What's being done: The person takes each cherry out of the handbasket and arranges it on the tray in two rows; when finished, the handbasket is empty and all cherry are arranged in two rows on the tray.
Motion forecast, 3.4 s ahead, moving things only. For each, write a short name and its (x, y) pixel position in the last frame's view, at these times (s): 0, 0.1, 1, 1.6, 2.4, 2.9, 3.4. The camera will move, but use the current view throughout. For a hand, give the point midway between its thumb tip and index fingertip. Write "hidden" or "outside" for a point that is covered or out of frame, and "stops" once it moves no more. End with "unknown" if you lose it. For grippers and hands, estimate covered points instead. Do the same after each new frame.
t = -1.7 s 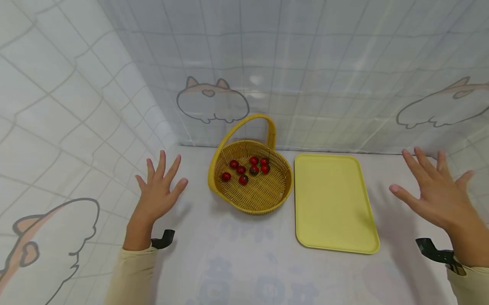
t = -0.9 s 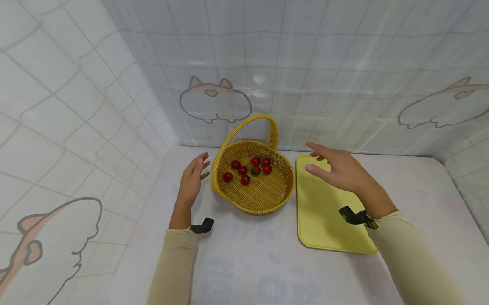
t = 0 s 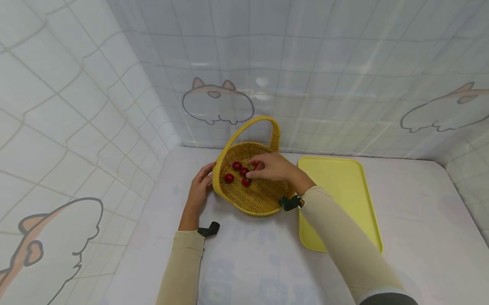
red cherry: (246, 182) (246, 182) (244, 182) (244, 182) (243, 178) (247, 169) (255, 164)
right hand: (239, 171) (237, 173) (237, 182) (237, 184) (236, 179) (240, 170) (247, 165)

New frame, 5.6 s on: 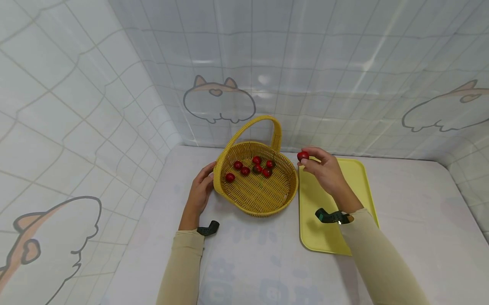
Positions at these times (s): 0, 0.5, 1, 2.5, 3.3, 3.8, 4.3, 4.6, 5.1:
red cherry: (303, 156) (308, 159) (311, 158) (310, 163) stops
right hand: (296, 156) (304, 159) (307, 158) (306, 163) (306, 164) (307, 164) (307, 163) (309, 161) (303, 158)

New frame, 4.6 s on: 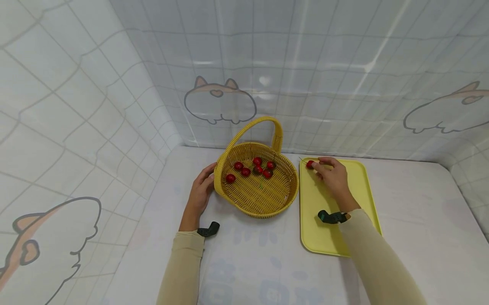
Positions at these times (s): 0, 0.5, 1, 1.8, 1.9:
right hand: (310, 163) (304, 159) (286, 158) (249, 163) (244, 164)

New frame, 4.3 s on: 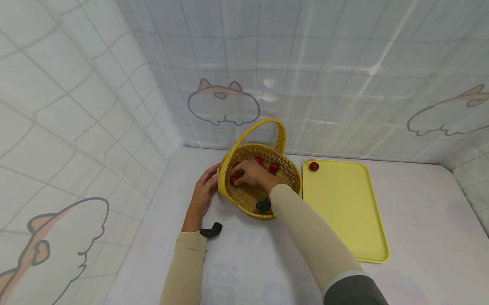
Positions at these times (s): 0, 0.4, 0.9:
red cherry: (233, 180) (234, 177) (234, 166)
right hand: (225, 181) (226, 179) (226, 167)

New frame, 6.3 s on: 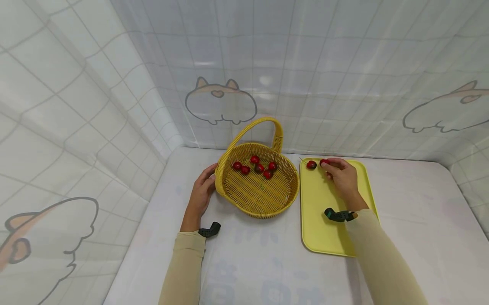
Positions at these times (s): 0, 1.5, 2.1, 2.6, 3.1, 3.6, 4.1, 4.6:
right hand: (319, 163) (317, 164) (317, 164) (318, 162) (322, 159) (313, 153) (292, 152) (269, 155)

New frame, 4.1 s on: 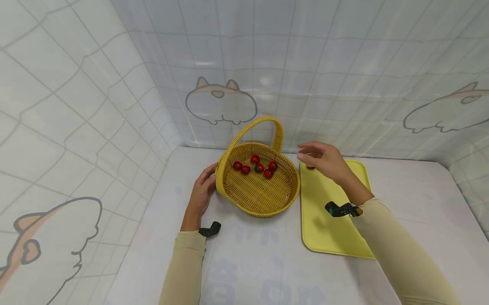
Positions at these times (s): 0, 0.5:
right hand: (293, 151) (270, 153)

